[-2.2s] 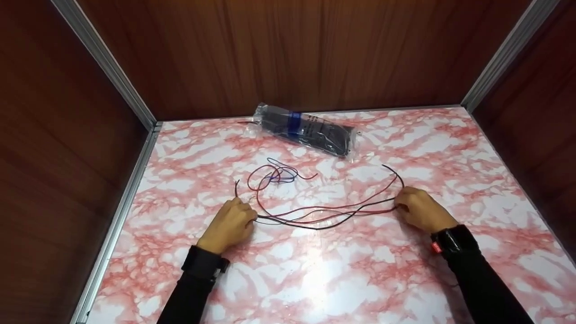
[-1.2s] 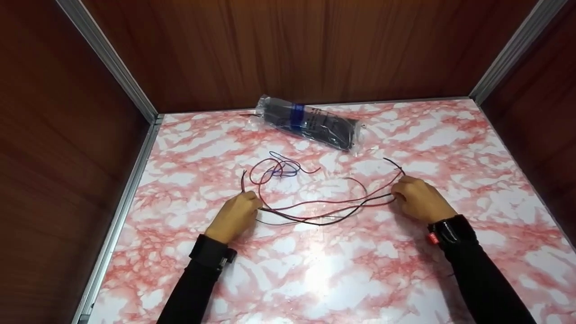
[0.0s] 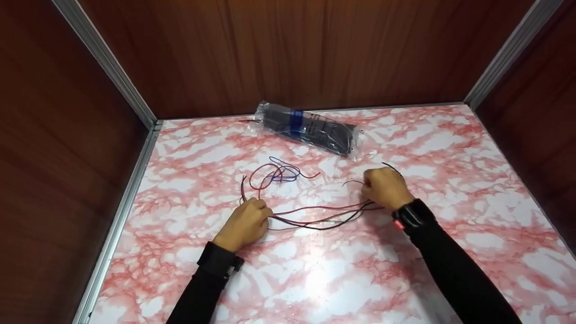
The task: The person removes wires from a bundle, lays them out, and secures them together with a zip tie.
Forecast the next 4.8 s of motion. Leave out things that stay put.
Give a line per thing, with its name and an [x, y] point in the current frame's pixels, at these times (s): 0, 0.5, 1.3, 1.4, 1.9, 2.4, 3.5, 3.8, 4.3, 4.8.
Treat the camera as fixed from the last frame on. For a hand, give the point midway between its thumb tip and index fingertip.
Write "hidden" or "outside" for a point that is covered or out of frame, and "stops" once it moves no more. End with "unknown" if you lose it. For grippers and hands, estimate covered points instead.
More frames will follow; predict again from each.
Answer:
left hand: [272, 215] [271, 224] [272, 222] [270, 221] [271, 217] [274, 217] [275, 184] [285, 159] [287, 161] [293, 166]
right hand: [372, 186] [392, 185] [411, 182] [411, 188] [415, 204] [400, 202] [301, 167] [299, 161] [308, 158] [307, 155]

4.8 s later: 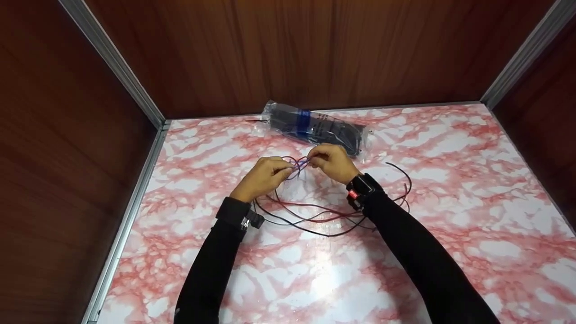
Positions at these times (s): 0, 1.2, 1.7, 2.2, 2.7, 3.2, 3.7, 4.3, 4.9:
blue wire: [298, 167] [298, 163] [303, 165] [312, 171] [315, 166] [323, 177] [328, 184] [331, 178] [334, 194]
left hand: [299, 169] [270, 163] [277, 167] [278, 169] [267, 161] [273, 173] [270, 188] [272, 179] [271, 200]
right hand: [314, 157] [339, 165] [354, 163] [369, 167] [378, 167] [390, 173] [393, 179] [398, 173] [407, 193]

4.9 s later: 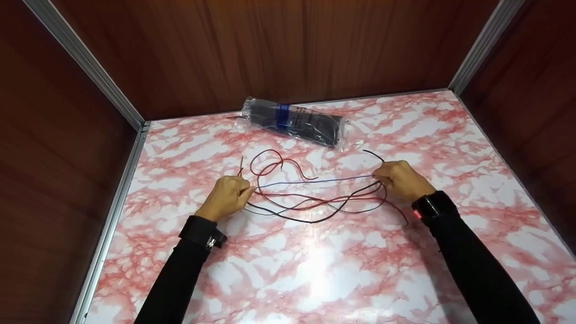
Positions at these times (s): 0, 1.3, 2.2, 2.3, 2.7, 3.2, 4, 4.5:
blue wire: [313, 181] [313, 204] [319, 205] stops
red wire: [268, 167] [268, 167] [267, 166] [272, 163] [289, 170] [294, 165] [305, 158] [313, 163]
left hand: [253, 191] [260, 201] [261, 182] [266, 173] [280, 170] [268, 166] [261, 160] [259, 166]
right hand: [382, 176] [374, 186] [313, 173] [311, 172] [311, 171] [328, 161] [363, 155] [384, 158]

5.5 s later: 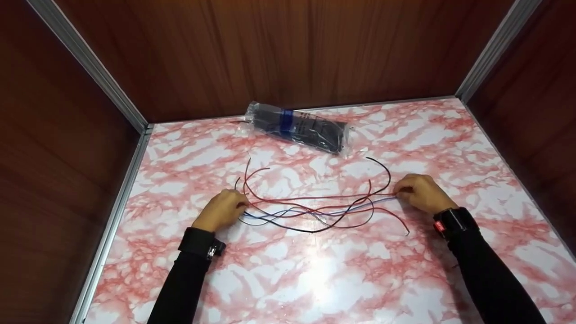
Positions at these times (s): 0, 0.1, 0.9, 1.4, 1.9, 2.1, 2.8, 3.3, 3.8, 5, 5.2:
thin gray wire: [268, 221] [268, 221] [268, 221] [268, 221] [268, 221] [268, 221] [268, 221] [268, 221] [268, 221] [291, 216] [291, 216]
red wire: [318, 197] [318, 196] [309, 184] stops
black zip tie: hidden hidden hidden hidden [346, 145] [349, 148] [368, 157] [386, 144] [356, 225] [339, 264] [337, 263]
left hand: [253, 204] [253, 205] [257, 200] [253, 198] [254, 198] [257, 197] [258, 198] [257, 200] [258, 200] [280, 219] [279, 219]
right hand: [399, 191] [399, 191] [383, 171] [350, 143] [354, 145] [361, 148] [400, 164] [429, 149] [408, 181] [379, 234] [352, 254]

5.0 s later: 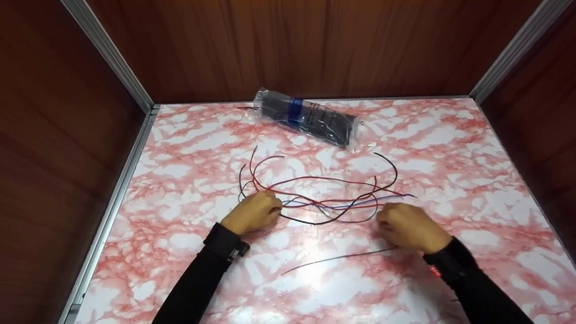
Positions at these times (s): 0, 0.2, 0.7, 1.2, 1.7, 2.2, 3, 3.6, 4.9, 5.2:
black zip tie: [340, 257] [338, 257] [333, 243] [352, 233] [361, 232] [348, 228] [339, 225] [333, 221] [323, 213] [322, 213]
left hand: [283, 209] [283, 209] [282, 207] [284, 203] [284, 214] [286, 211] [295, 204] [299, 202] [291, 184] [287, 183]
right hand: [383, 231] [354, 249] [348, 242] [369, 236] [382, 237] [366, 234] [359, 224] [351, 223] [344, 218] [342, 219]

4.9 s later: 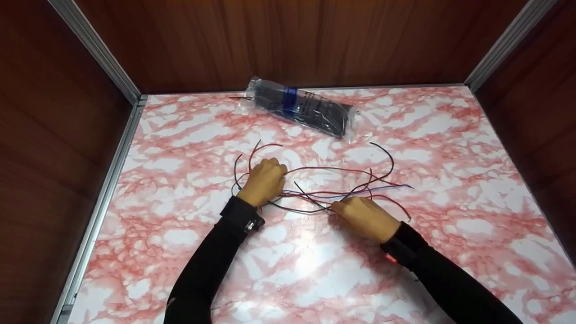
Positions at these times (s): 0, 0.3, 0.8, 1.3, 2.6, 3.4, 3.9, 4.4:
left hand: [288, 176] [283, 175] [290, 177] [290, 175] [294, 166] [299, 167] [302, 167] [311, 172]
right hand: [342, 210] [340, 211] [334, 209] [335, 208] [341, 209] [342, 202] [345, 188] [342, 175]

